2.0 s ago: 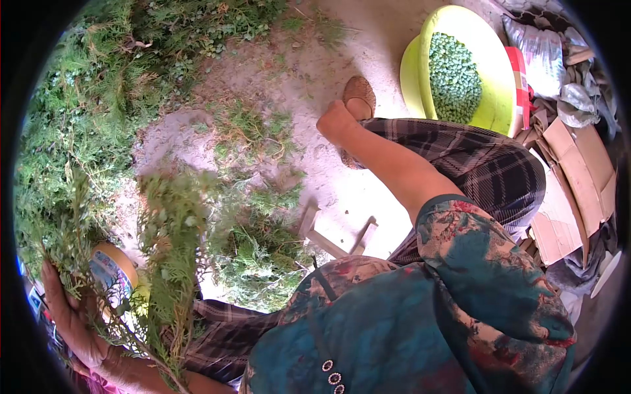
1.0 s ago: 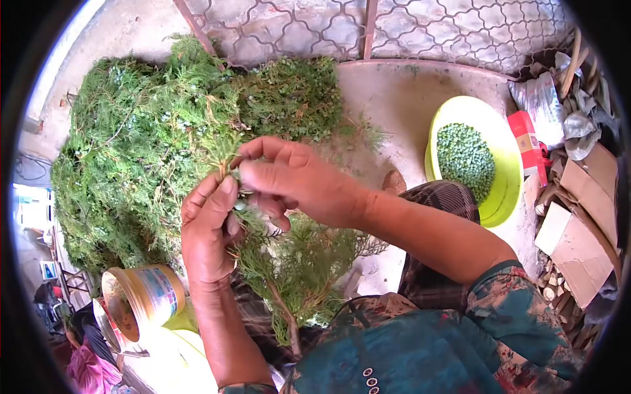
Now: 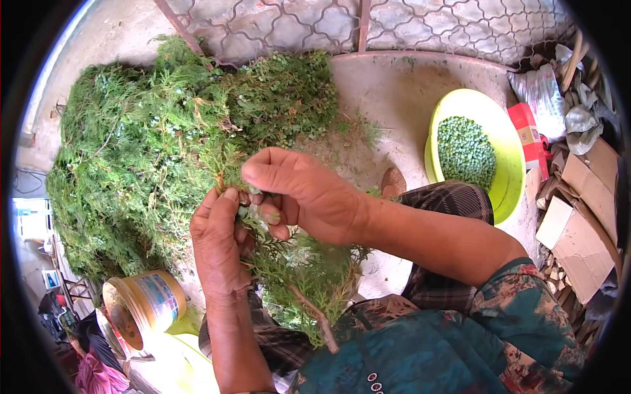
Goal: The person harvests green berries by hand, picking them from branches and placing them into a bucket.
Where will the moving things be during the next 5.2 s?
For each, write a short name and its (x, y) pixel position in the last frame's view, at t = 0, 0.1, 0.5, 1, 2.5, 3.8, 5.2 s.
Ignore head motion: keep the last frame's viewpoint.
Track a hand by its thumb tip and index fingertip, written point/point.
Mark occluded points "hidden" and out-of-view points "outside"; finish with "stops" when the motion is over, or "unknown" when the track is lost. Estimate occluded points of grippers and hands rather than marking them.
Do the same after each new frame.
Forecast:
leafy cypress branch with berries: (276, 251) (278, 250) (283, 252) (282, 254) (271, 273) (251, 286) (225, 283)
handful of green berries: (256, 193) (258, 194) (278, 163) (271, 178) (303, 197) hidden hidden
left hand: (233, 188)/(239, 191) (229, 187)/(237, 191) (220, 187)/(230, 189) (224, 186)/(227, 185) (168, 199)/(179, 189) (157, 206)/(165, 197) (145, 215)/(154, 205)
right hand: (254, 170)/(254, 179) (255, 169)/(255, 177) (269, 126)/(262, 157) (242, 193)/(248, 198) (275, 199)/(266, 193) (260, 272)/(255, 260) (247, 261)/(245, 251)

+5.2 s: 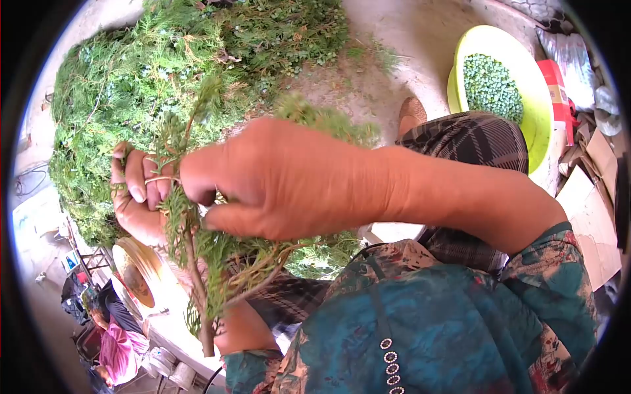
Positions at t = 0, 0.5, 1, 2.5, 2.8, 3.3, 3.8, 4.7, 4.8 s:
leafy cypress branch with berries: (202, 231) (220, 218) (249, 207) (207, 102) (209, 105) (231, 75) (217, 58) (269, 15) (215, 50)
left hand: (115, 165)/(120, 151) (165, 143)/(167, 147) (168, 149)/(171, 149) (209, 130)/(199, 107) (147, 138)/(150, 123) (212, 114)/(216, 104) (204, 114)/(198, 100) outside (145, 26)/(155, 13)
right hand: (221, 202)/(220, 187) (248, 216)/(252, 205) (249, 204)/(235, 185) (238, 126)/(247, 129) (234, 127)/(250, 134) (253, 115)/(266, 122) (241, 123)/(247, 119) (240, 115)/(245, 111) (242, 114)/(253, 109)

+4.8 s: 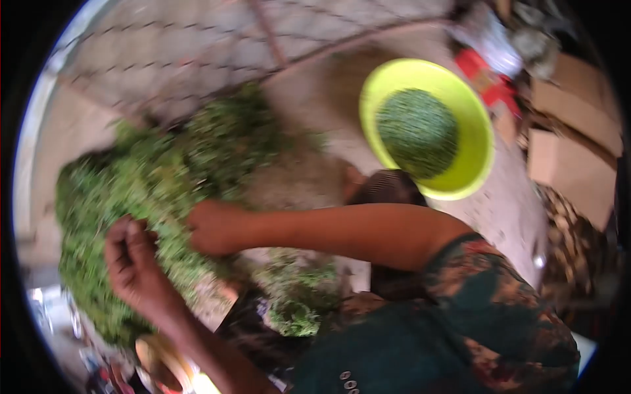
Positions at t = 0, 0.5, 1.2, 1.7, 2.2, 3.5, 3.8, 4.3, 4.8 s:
leafy cypress branch with berries: (173, 207) (167, 240) (161, 235) (182, 227) (169, 237) (172, 229) (166, 237) (171, 232) (177, 225)
left hand: (137, 227)/(136, 216) (138, 232)/(148, 232) (167, 237)/(163, 228) (188, 244)/(161, 230) (169, 242)/(163, 232) (172, 236)/(167, 239) (180, 239)/(171, 245) (176, 238)/(170, 239) (183, 232)/(176, 230)
right hand: (199, 244)/(206, 237) (195, 263)/(204, 255) (158, 219)/(168, 215) (182, 239)/(177, 229) (169, 224)/(176, 225) (370, 82)/(371, 86) (166, 233)/(168, 221) (192, 234)/(183, 224) (186, 227)/(186, 220)

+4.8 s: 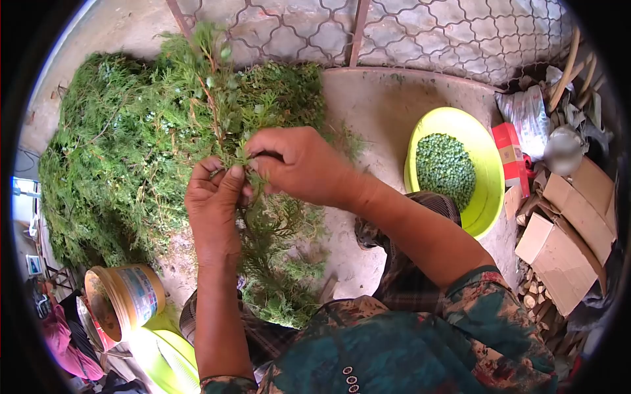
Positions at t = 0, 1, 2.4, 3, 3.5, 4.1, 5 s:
leafy cypress branch with berries: (239, 158) (239, 169) (232, 164) (228, 166) (228, 161) (239, 165) (246, 171)
handful of green berries: hidden hidden hidden hidden (280, 172) (303, 144) (342, 102)
left hand: (239, 168)/(228, 163) (241, 173)/(232, 162) (243, 174)/(226, 159) (228, 174)/(216, 162) (239, 175)/(223, 158) (240, 182)/(232, 161) (230, 169)/(238, 177)
right hand: (256, 164)/(255, 157) (260, 175)/(262, 168) (244, 163)/(257, 163) (250, 133)/(246, 140) (255, 135)/(249, 156) (261, 154)/(266, 142) (337, 74)/(325, 86)

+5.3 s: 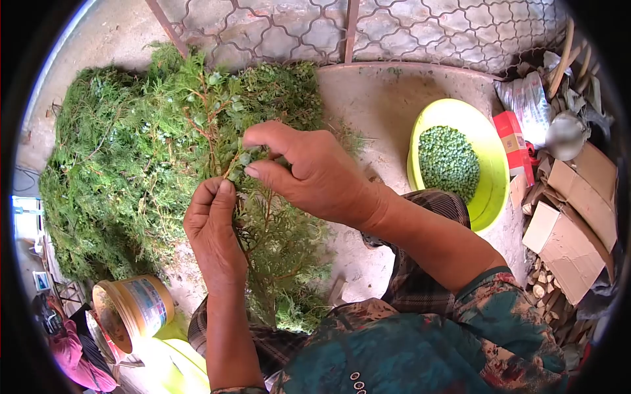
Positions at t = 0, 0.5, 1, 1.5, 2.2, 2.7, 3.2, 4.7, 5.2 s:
leafy cypress branch with berries: (242, 182) (241, 182) (236, 180) (241, 183) (236, 182) (236, 185) (237, 189) (242, 183) (250, 170)
handful of green berries: hidden hidden hidden (337, 97) (307, 140) (287, 173) (275, 182) (325, 114) (297, 163)
left hand: (226, 183)/(234, 187) (228, 187)/(236, 191) (218, 191)/(226, 192) (222, 194)/(230, 192) (226, 193)/(232, 191) (218, 197)/(226, 190) (227, 195)/(233, 195) (220, 199)/(235, 192) (246, 194)/(252, 202)
right hand: (254, 167)/(256, 145) (264, 139)/(269, 136) (255, 144)/(263, 158) (327, 71)/(320, 82) (256, 168)/(260, 177) (270, 154)/(265, 163) (245, 197)/(242, 197) (308, 94)/(304, 104) (267, 170)/(266, 172)

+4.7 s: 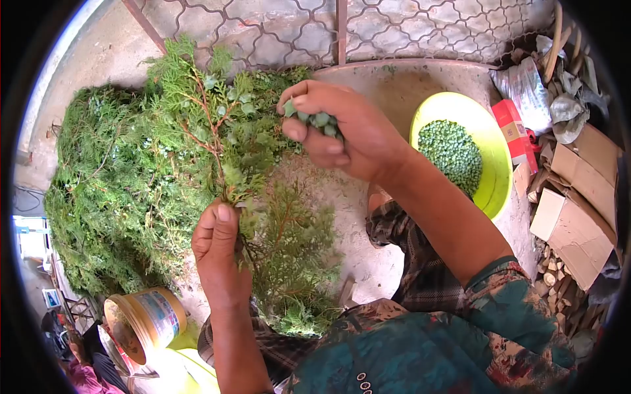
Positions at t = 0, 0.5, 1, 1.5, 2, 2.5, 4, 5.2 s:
leafy cypress branch with berries: (242, 192) (248, 180) (258, 194) (269, 185) (253, 199) (261, 202) (204, 259) (198, 280)
handful of green berries: (315, 119) (292, 169) hidden hidden hidden hidden hidden hidden
left hand: (221, 209)/(236, 202) (246, 203)/(252, 210) (254, 214)/(256, 220) (271, 218)/(271, 217) (245, 214)/(250, 211) (244, 208)/(253, 205) (139, 242)/(148, 204) (134, 265)/(134, 253)
right hand: (297, 101)/(294, 111) (263, 179)/(263, 180) (472, 81)/(483, 77) (288, 198)/(292, 174) (288, 175)/(280, 167) (288, 157)/(287, 160) (343, 194)/(339, 190) (353, 237)/(351, 236)

